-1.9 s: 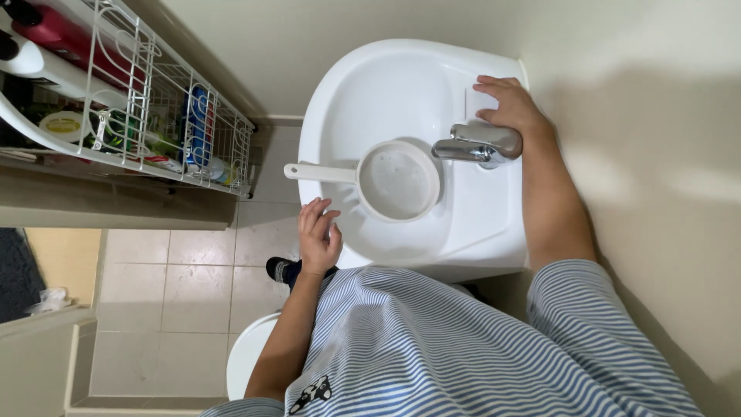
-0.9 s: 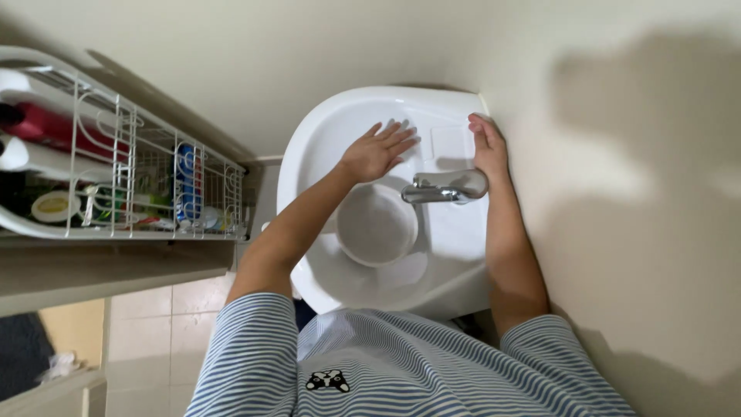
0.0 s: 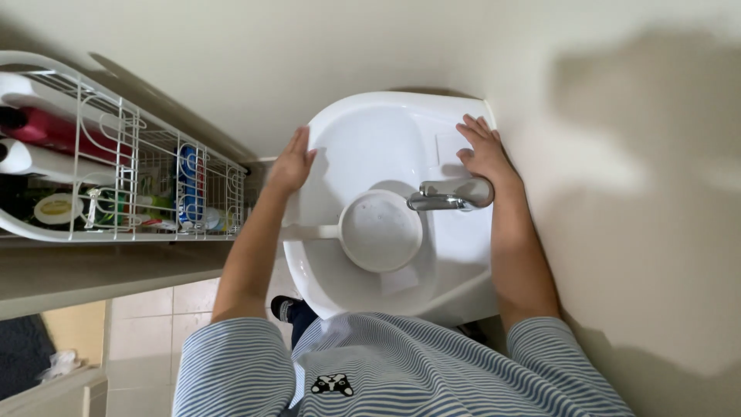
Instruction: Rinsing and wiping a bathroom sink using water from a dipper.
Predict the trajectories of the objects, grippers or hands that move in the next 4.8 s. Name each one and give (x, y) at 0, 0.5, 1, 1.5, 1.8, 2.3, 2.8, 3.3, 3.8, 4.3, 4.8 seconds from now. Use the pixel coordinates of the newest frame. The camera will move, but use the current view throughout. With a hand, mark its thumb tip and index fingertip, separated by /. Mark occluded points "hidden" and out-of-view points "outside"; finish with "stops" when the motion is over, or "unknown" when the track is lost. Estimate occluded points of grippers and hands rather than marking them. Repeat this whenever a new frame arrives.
white plastic water dipper: (372, 231) (372, 231) (372, 231) (372, 231) (372, 231) (372, 231) (372, 231) (372, 231) (372, 231) (366, 216) (362, 192)
left hand: (314, 148)/(307, 124) (271, 221)/(282, 217) (276, 248)/(295, 242) (289, 249)/(297, 247) (289, 247)/(292, 244) (285, 249)/(290, 243) (322, 280)/(296, 251) (344, 317)/(343, 302) (316, 287)/(320, 277) (283, 218)/(281, 195) (302, 259)/(288, 238)
right hand: (461, 154)/(458, 127) (402, 132)/(405, 103) (448, 149)/(436, 133) (522, 171)/(475, 158) (448, 250)/(466, 221) (443, 277)/(437, 257) (432, 300)/(426, 290) (417, 314)/(418, 308) (393, 298)/(394, 291) (378, 260)/(378, 251) (364, 235)/(364, 232)

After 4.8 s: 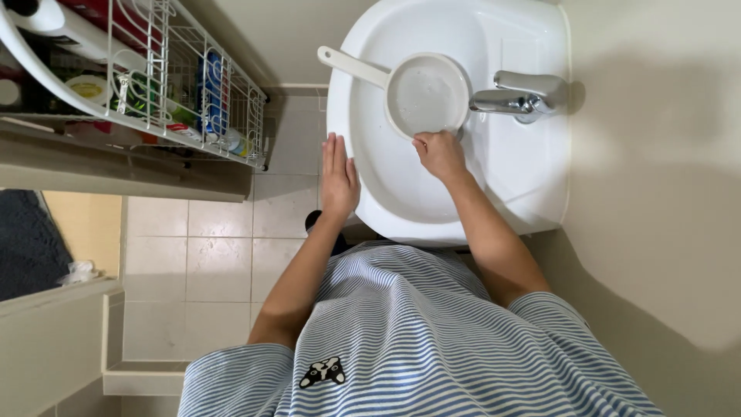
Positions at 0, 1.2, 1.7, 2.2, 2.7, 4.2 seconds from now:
left hand: (350, 160)/(337, 136) (348, 165)/(337, 142) (349, 165)/(338, 143) (348, 166)/(334, 144) (334, 194)/(346, 193) (405, 207)/(391, 206)
right hand: (414, 142)/(414, 140) (363, 160)/(368, 141) (379, 193)/(386, 174) (373, 183)/(389, 165) (353, 192)/(375, 165) (468, 200)/(469, 185)

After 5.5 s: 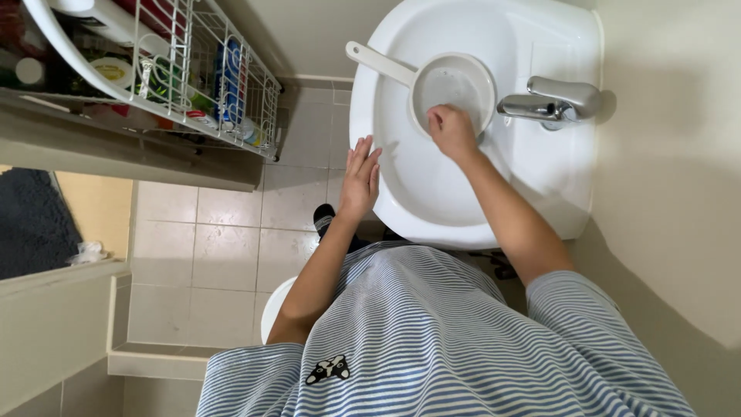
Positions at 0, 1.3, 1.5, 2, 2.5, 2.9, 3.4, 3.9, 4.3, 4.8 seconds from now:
left hand: (375, 166)/(382, 153) (327, 173)/(330, 166) (356, 170)/(359, 153) (418, 207)/(405, 210) (444, 219)/(437, 213) (402, 181)/(392, 170) (431, 216)/(438, 198) (365, 160)/(354, 134) (332, 149)/(357, 152) (410, 182)/(401, 182)
right hand: (431, 115)/(429, 113) (369, 204)/(376, 168) (388, 206)/(405, 178) (463, 214)/(478, 220) (476, 218)/(486, 210) (445, 221)/(453, 211) (426, 181)/(448, 156) (370, 192)/(381, 156) (354, 148)/(341, 138) (441, 190)/(454, 167)

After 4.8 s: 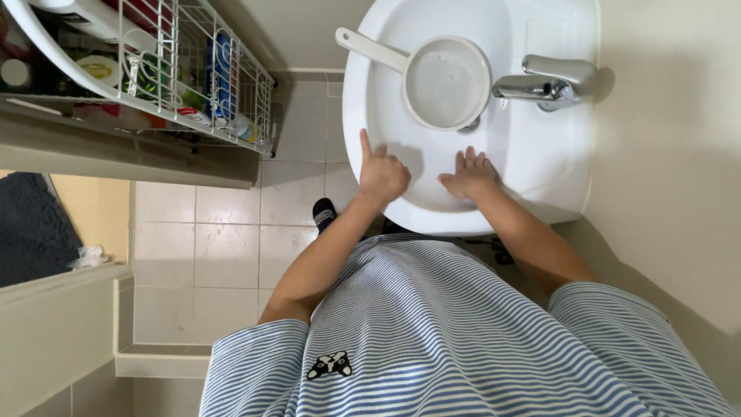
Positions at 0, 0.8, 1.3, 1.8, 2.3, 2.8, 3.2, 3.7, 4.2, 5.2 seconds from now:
left hand: (404, 168)/(395, 170) (475, 224)/(462, 203) (394, 169)/(382, 171) (410, 210)/(411, 195) (351, 152)/(347, 139) (362, 149)/(344, 145) (388, 167)/(376, 136) (347, 145)/(340, 134) (366, 144)/(349, 122) (380, 143)/(379, 143)
right hand: (436, 176)/(448, 153) (498, 161)/(507, 124) (533, 181)/(548, 158) (436, 206)/(445, 206) (363, 178)/(377, 141) (405, 198)/(406, 184) (445, 87)/(439, 89) (390, 89)/(392, 104) (355, 109)/(359, 72) (407, 195)/(419, 181)

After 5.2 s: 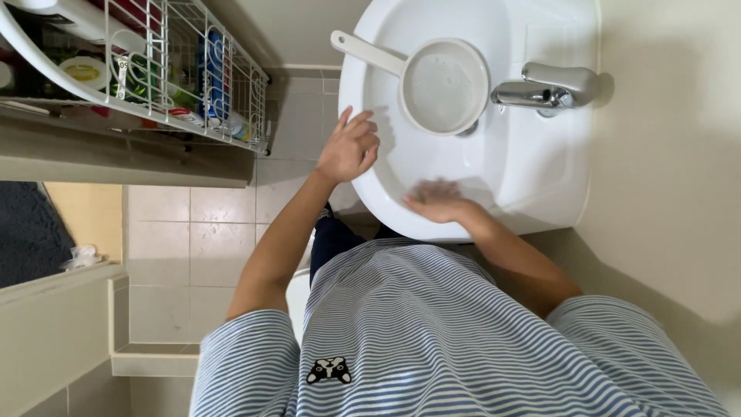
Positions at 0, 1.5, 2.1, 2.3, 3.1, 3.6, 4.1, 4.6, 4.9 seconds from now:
left hand: (376, 148)/(375, 148) (483, 228)/(486, 193) (385, 177)/(382, 173) (410, 220)/(412, 205) (387, 180)/(387, 151) (363, 118)/(353, 91) (389, 199)/(385, 167) (377, 184)/(368, 152) (371, 178)/(353, 147)
right hand: (403, 200)/(416, 185) (500, 203)/(509, 184) (447, 198)/(457, 195) (436, 193)/(448, 175) (418, 230)/(442, 206) (401, 220)/(423, 210) (472, 193)/(478, 179) (429, 95)/(426, 96) (420, 82)/(412, 90)

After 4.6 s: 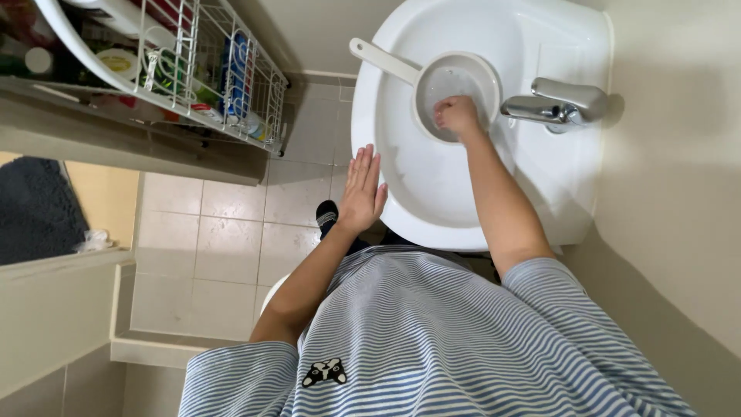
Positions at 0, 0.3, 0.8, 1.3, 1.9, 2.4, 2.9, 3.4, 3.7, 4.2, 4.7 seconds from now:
left hand: (386, 186)/(379, 154) (381, 181)/(365, 149) (382, 180)/(365, 147) (352, 122)/(364, 127) (387, 141)/(390, 105) (381, 160)/(367, 124) (368, 149)/(357, 118) (418, 202)/(400, 208) (398, 193)/(399, 185) (453, 223)/(450, 213) (444, 217)/(424, 189)
right hand: (443, 105)/(440, 106) (435, 92)/(427, 99) (441, 100)/(436, 103) (367, 104)/(358, 99) (392, 153)/(407, 135) (386, 199)/(398, 167) (367, 187)/(385, 145) (438, 197)/(455, 178) (405, 186)/(409, 166) (492, 203)/(495, 210) (503, 194)/(536, 163)

